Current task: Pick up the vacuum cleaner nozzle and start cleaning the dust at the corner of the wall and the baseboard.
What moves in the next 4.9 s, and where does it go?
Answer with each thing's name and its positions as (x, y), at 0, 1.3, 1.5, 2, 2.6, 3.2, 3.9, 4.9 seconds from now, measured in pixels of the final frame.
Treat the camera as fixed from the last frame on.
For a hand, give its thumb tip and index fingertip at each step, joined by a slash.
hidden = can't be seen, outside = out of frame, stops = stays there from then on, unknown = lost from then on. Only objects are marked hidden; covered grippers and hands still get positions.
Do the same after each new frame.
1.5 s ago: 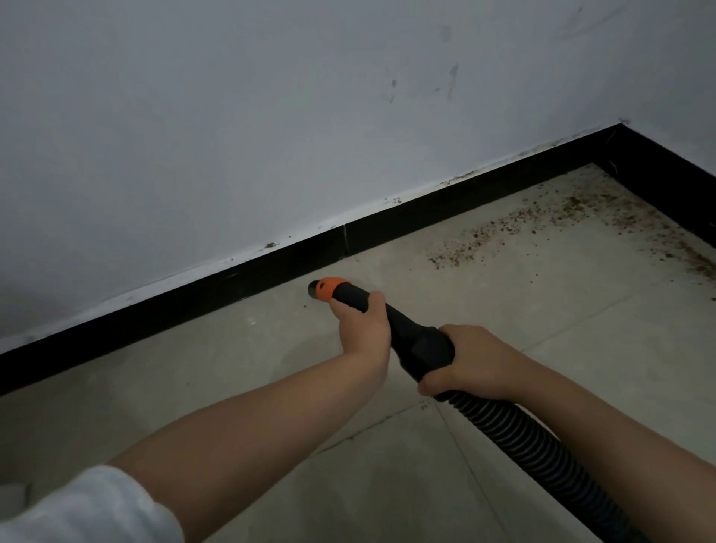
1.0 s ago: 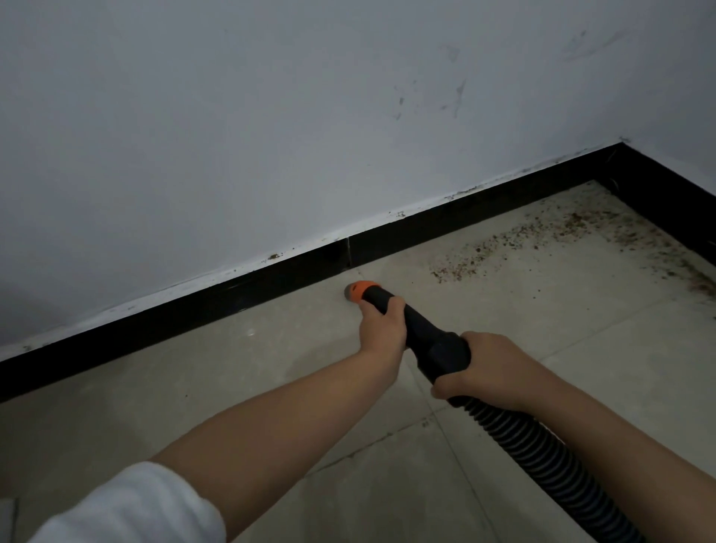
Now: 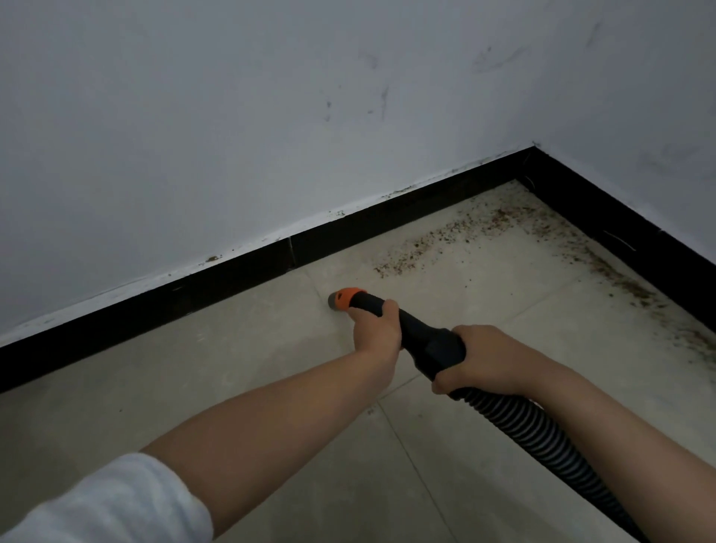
black vacuum hose with orange-tipped nozzle: (434, 348) (486, 338) (470, 335) (439, 322) (522, 349) (453, 310) (366, 353) (506, 350)
left hand: (387, 300)/(354, 304) (437, 281)/(417, 285) (430, 275)/(404, 276) (413, 267)/(388, 263) (481, 286)/(448, 284) (425, 257)/(399, 255) (318, 303)/(293, 303) (456, 298)/(431, 301)
right hand: (425, 386)/(437, 363) (473, 367)/(489, 350) (456, 361)/(477, 342) (426, 348)/(448, 332) (506, 375)/(524, 358) (440, 334)/(459, 320) (361, 388)/(373, 361) (502, 389)/(514, 367)

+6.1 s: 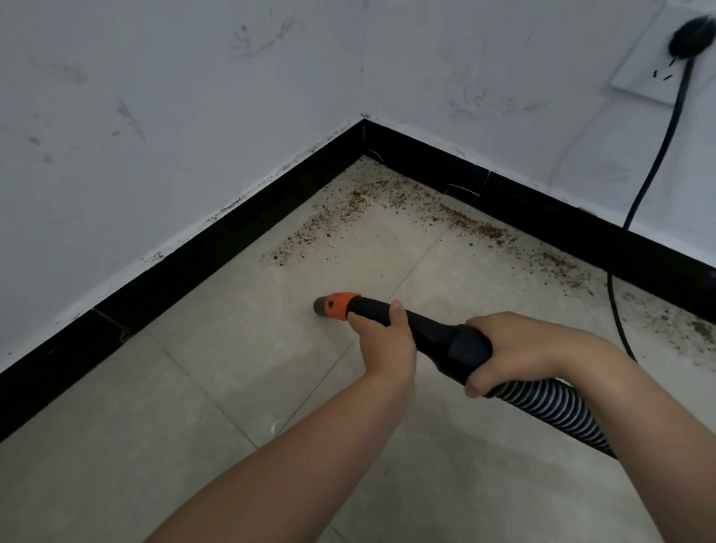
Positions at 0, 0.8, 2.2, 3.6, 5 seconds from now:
black vacuum hose with orange-tipped nozzle: (459, 349) (490, 321) (390, 308) (351, 274) (308, 291)
left hand: (393, 301)/(356, 301) (444, 271)/(424, 272) (340, 256)/(308, 260) (313, 230)/(303, 239) (278, 240)/(270, 241)
right hand: (457, 392)/(453, 356) (489, 353)/(494, 326) (384, 339)/(385, 309) (337, 301)/(345, 286) (290, 318)/(309, 295)

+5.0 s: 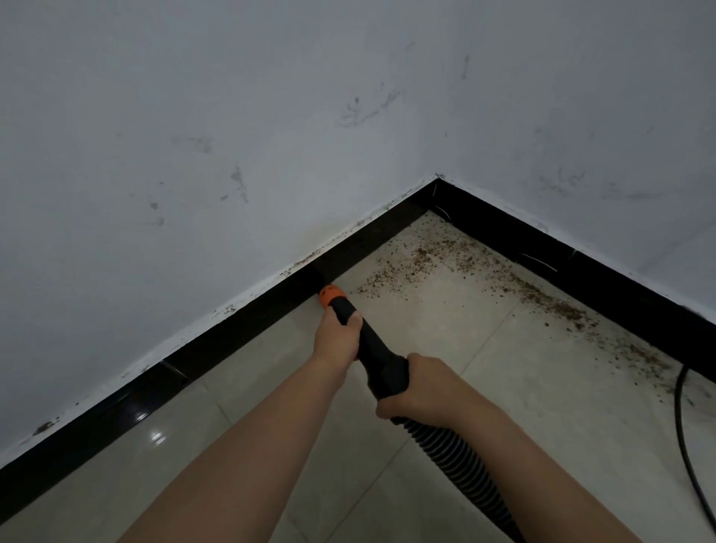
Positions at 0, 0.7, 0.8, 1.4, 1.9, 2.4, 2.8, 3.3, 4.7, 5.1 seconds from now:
black vacuum hose with orange-tipped nozzle: (387, 373) (469, 373) (464, 370) (430, 356) (489, 368) (493, 373) (445, 345) (415, 333) (464, 265) (463, 266)
left hand: (357, 309)/(343, 305) (424, 310)/(401, 305) (421, 307)/(397, 302) (394, 299)/(367, 304) (453, 312)/(437, 325) (460, 313)/(437, 319) (415, 291)/(395, 296) (394, 278)/(382, 276) (452, 225)/(440, 232) (461, 230)/(445, 236)
right hand: (372, 409)/(392, 382) (460, 410)/(474, 389) (454, 406)/(468, 383) (424, 390)/(441, 370) (489, 408)/(502, 394) (487, 406)/(501, 385) (435, 373)/(451, 353) (397, 358)/(421, 338) (456, 281)/(474, 274) (455, 281)/(475, 271)

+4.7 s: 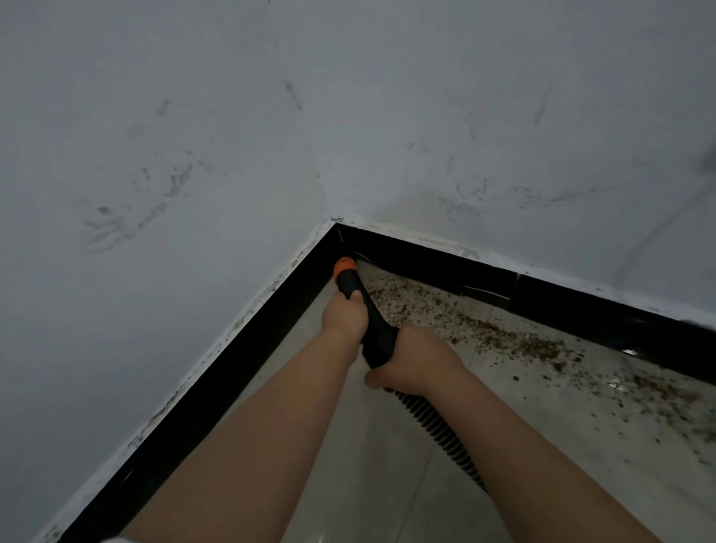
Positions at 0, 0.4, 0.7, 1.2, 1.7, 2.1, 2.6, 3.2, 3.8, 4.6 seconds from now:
black vacuum hose with orange-tipped nozzle: (379, 340) (379, 343) (382, 369) (365, 439) (340, 522) (360, 511) (460, 510) (382, 470) (473, 482) (598, 538)
left hand: (354, 289)/(350, 294) (367, 292)/(357, 298) (365, 316)/(351, 318) (324, 379)/(294, 377) (290, 440)/(257, 436) (319, 425)/(286, 413) (394, 412)/(350, 406) (345, 391)/(312, 385) (417, 394)/(381, 391) (515, 426)/(453, 412)
right hand: (364, 378)/(387, 359) (363, 379)/(390, 352) (371, 414)/(397, 387) (348, 503)/(363, 481) outside outside/(366, 542) outside outside/(383, 516) outside/(473, 534) outside

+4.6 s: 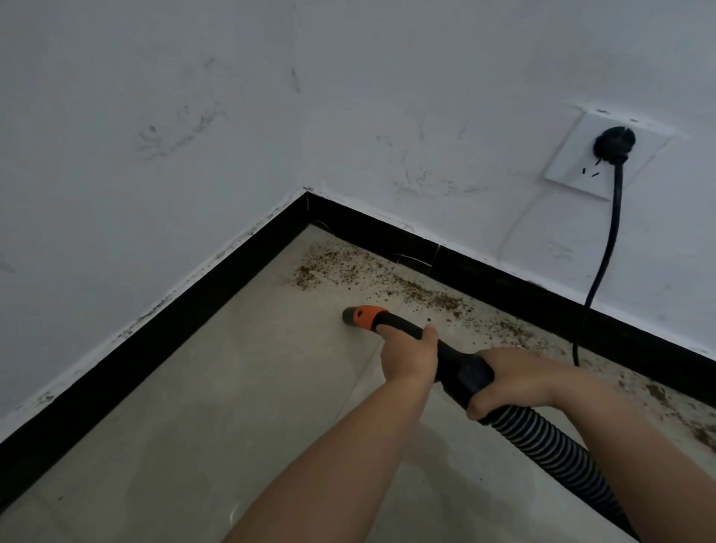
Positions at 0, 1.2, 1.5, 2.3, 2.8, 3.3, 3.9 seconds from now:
black vacuum hose with orange-tipped nozzle: (463, 375) (391, 343) (443, 355) (337, 328) (385, 347) (326, 317) (352, 321)
left hand: (426, 323)/(387, 325) (364, 298)/(330, 294) (412, 304)/(367, 298) (327, 281)/(298, 274) (367, 295)/(337, 287) (320, 274)/(307, 277) (345, 278)/(334, 281)
right hand: (457, 412)/(456, 387) (383, 375)/(391, 354) (432, 390)/(438, 367) (324, 357)/(340, 336) (368, 377)/(386, 359) (313, 339)/(341, 327) (339, 347)/(360, 339)

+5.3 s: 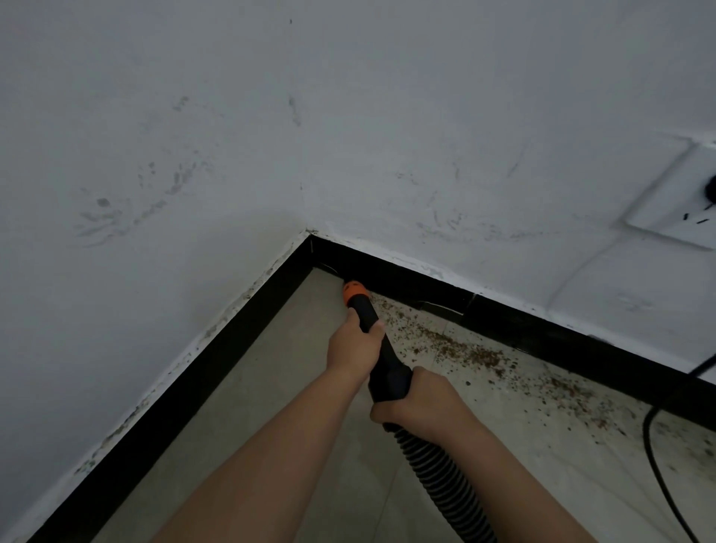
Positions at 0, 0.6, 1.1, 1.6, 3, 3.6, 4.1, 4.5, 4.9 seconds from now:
black vacuum hose with orange-tipped nozzle: (389, 377) (450, 412) (500, 446) (595, 494) (383, 374) (387, 423) (363, 499) (425, 478) (391, 424)
left hand: (380, 315)/(355, 301) (436, 342)/(407, 324) (486, 367)/(451, 345) (568, 400)/(514, 367) (360, 320)/(324, 311) (348, 370)/(296, 366) (316, 426)/(260, 420) (369, 407)/(330, 401) (376, 359)/(345, 338)
right hand: (368, 409)/(394, 394) (429, 445)/(462, 431) (480, 484)/(521, 468) (567, 530)/(609, 516) (369, 413)/(383, 397) (385, 479)/(381, 450) outside/(367, 524) outside/(437, 522) (374, 471)/(402, 435)

